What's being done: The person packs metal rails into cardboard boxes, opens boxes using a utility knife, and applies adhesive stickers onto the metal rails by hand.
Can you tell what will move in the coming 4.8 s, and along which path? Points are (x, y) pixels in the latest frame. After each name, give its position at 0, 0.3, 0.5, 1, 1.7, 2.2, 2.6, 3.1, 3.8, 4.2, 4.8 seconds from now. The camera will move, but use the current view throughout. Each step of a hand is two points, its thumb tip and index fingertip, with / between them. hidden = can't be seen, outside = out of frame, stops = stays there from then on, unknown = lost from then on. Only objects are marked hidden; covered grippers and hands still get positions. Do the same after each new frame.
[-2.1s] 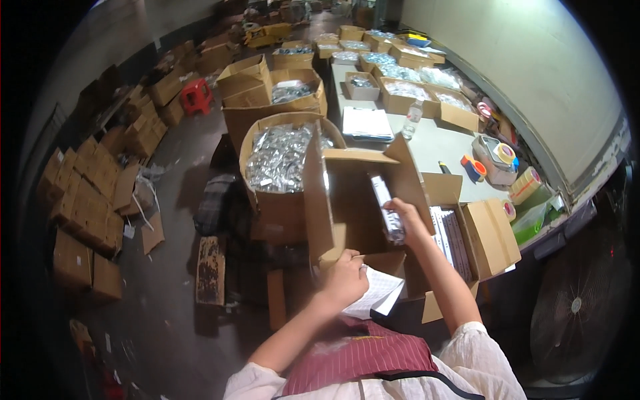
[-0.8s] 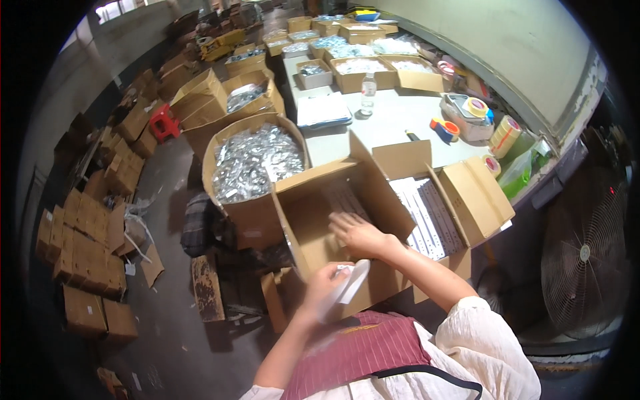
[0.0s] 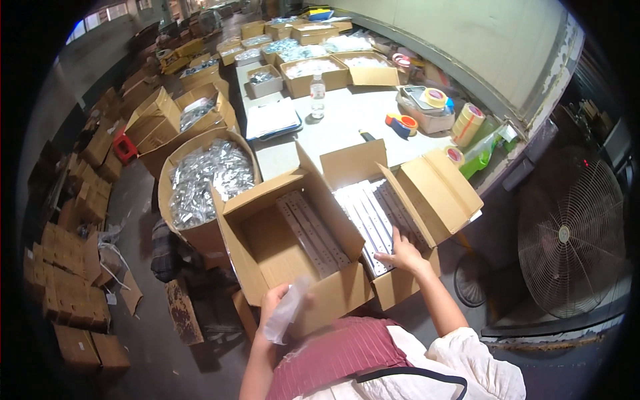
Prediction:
white sticker sheet: (286, 311) (282, 310) (281, 310) (301, 303) (313, 334) (311, 331) (312, 329) (309, 326) (309, 325) (314, 325) (305, 344)
bundle of white metal rails: (375, 220) (376, 221) (375, 222) (381, 219) (308, 242) (283, 239) (287, 232) (291, 243) stops
bundle of white metal rails: hidden hidden hidden hidden hidden hidden hidden (368, 226) (370, 224) (390, 218) (288, 245)
left hand: (299, 286)/(305, 291) (302, 286)/(305, 287) (302, 286)/(305, 286) (305, 286)/(306, 288) (315, 311)/(314, 307) (309, 307)/(312, 299) (310, 305)/(316, 299) (308, 303)/(311, 299) (307, 300)/(308, 298) (306, 299)/(308, 295) (301, 315)/(303, 310)
right hand: (377, 259)/(399, 229) (389, 253)/(401, 235) (390, 252)/(394, 238) (392, 245)/(393, 232) (314, 254)/(316, 262) (284, 280)/(296, 261) (300, 283)/(279, 263) (396, 228)/(388, 229) (379, 260)/(392, 248) (437, 266)/(415, 258) (316, 271)/(313, 264)

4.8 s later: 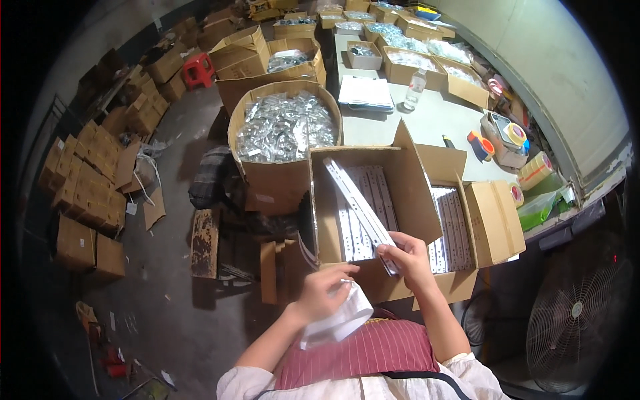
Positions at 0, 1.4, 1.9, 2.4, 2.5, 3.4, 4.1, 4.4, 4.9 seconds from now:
white sticker sheet: (339, 316) (320, 313) (352, 302) (421, 301) (433, 302) (453, 292) (450, 284) stops
bundle of white metal rails: (363, 213) (325, 213) (329, 217) stops
left hand: (348, 285)/(352, 281) (311, 280)/(320, 277) (346, 269)/(345, 263) (416, 284)/(412, 277) (426, 285)/(423, 280) (435, 279)/(434, 275) (428, 281)/(425, 276) stops
right hand: (383, 247)/(378, 240) (334, 245)/(332, 244) (382, 300)/(382, 275) (431, 284)/(435, 273) (443, 284)/(446, 273) (479, 232)/(479, 234) (406, 243)/(409, 240) (407, 241)/(412, 235) (419, 241)/(419, 235)

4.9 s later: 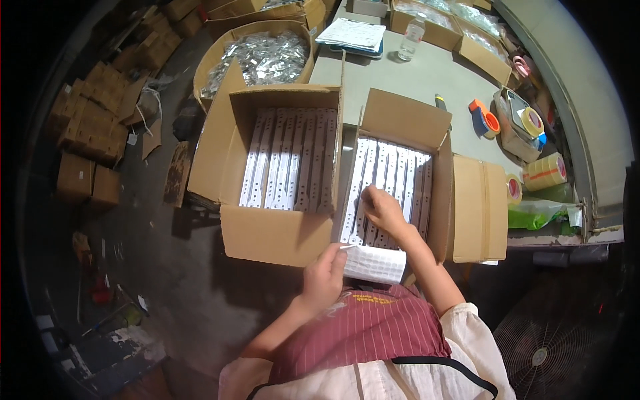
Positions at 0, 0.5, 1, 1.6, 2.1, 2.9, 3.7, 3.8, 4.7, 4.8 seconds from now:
white sticker sheet: (373, 264) (366, 258) (377, 256) (380, 251) (374, 252) (369, 258) stops
left hand: (343, 254)/(347, 248) (337, 254)/(338, 249) (368, 254)/(362, 246) (370, 241)/(371, 235) (368, 242)/(364, 238) (362, 245)/(356, 241) stops
right hand: (367, 204)/(368, 198) (377, 202)/(380, 203) (393, 248)/(392, 240) (402, 236)/(399, 231) (391, 240)/(390, 232) (379, 208)/(381, 206) (390, 205)/(397, 203) (400, 203)/(408, 201) (392, 249)/(391, 242) (396, 249)/(394, 243)

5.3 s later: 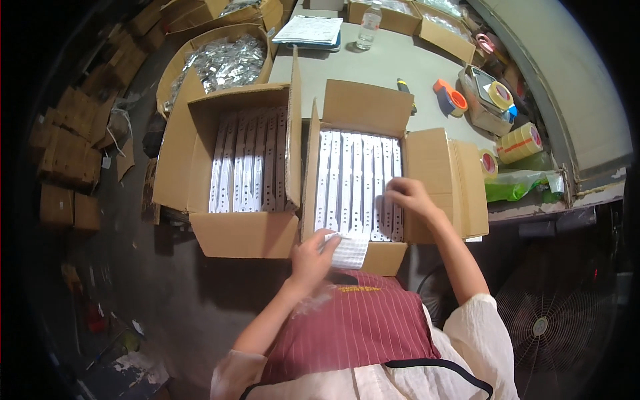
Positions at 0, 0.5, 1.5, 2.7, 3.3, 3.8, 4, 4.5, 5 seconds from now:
white sticker sheet: (347, 250) (346, 248) (346, 247) (348, 247) (347, 247) (352, 260) (357, 269) (321, 262) (243, 244)
left hand: (338, 240)/(334, 235) (333, 238)/(329, 234) (337, 236)/(332, 232) (335, 235)/(331, 230) (334, 235)/(329, 231) (338, 252)/(337, 246) (339, 261)/(340, 254) (296, 264)/(295, 257) (208, 245)/(209, 239)
right hand: (389, 194)/(390, 193) (383, 193)/(386, 188) (350, 232)/(350, 221) (393, 200)/(393, 195) (402, 199)/(396, 190) (369, 217)/(399, 198) (368, 217)/(399, 202) (372, 217)/(390, 191) (364, 224)/(388, 219)

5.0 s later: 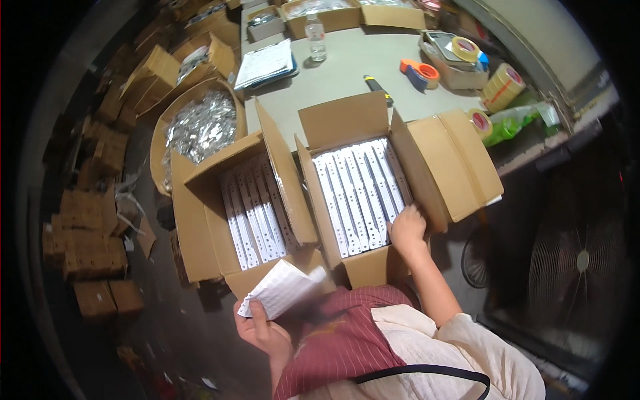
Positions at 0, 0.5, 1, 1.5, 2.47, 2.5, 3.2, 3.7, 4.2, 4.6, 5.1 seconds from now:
white sticker sheet: (281, 290) (272, 295) (276, 284) (279, 276) (276, 296) (275, 296) (274, 296) (275, 292) stops
bundle of white metal rails: (391, 187) (392, 191) (387, 183) (386, 197) (257, 208) (260, 207) (281, 195) (289, 195) stops
bundle of white metal rails: (364, 197) (364, 197) (364, 197) (364, 197) (364, 197) (364, 197) (364, 197) (364, 197) (364, 197) (364, 197) (377, 185)
left hand: (251, 302)/(251, 296) (251, 284)/(253, 280) (255, 271)/(255, 265) (259, 259)/(260, 255) (266, 274)/(269, 269) (265, 274)/(267, 269) (262, 272)/(264, 269) (260, 267)/(262, 265) (258, 269)/(261, 268) (258, 270)/(260, 268) (255, 269)/(256, 266)
right hand: (387, 226)/(407, 213) (399, 229)/(419, 209) (395, 217)/(414, 184) (396, 221)/(407, 188) (278, 231)/(276, 188) (278, 227)/(277, 185) (290, 211)/(279, 190) (285, 204)/(277, 182) (286, 202)/(291, 189) (360, 224)/(353, 214) (380, 226)/(398, 214)

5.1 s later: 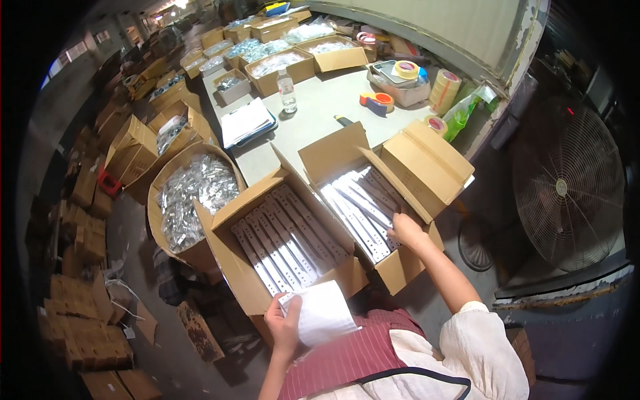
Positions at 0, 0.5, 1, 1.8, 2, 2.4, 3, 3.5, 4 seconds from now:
bundle of white metal rails: (370, 205) (369, 204) (351, 215) (286, 243) (288, 239) (285, 240) stops
bundle of white metal rails: (352, 222) (352, 222) (352, 222) (352, 222) (352, 222) (352, 222) (352, 222) (350, 212) (367, 202)
left hand: (297, 299)/(296, 297) (299, 297)/(298, 297) (303, 298)/(303, 297) (310, 310)/(310, 308) (309, 308)/(308, 305) (310, 307)/(308, 305) (303, 310)/(299, 307) (301, 303)/(299, 303) (308, 301)/(307, 301)
right hand: (385, 237)/(395, 222) (391, 229)/(401, 200) (392, 265)/(380, 230) (295, 267)/(300, 227) (292, 254)/(293, 242) (286, 270)/(276, 254) (401, 198)/(391, 200) (365, 237)/(378, 216) (384, 224)/(388, 217)

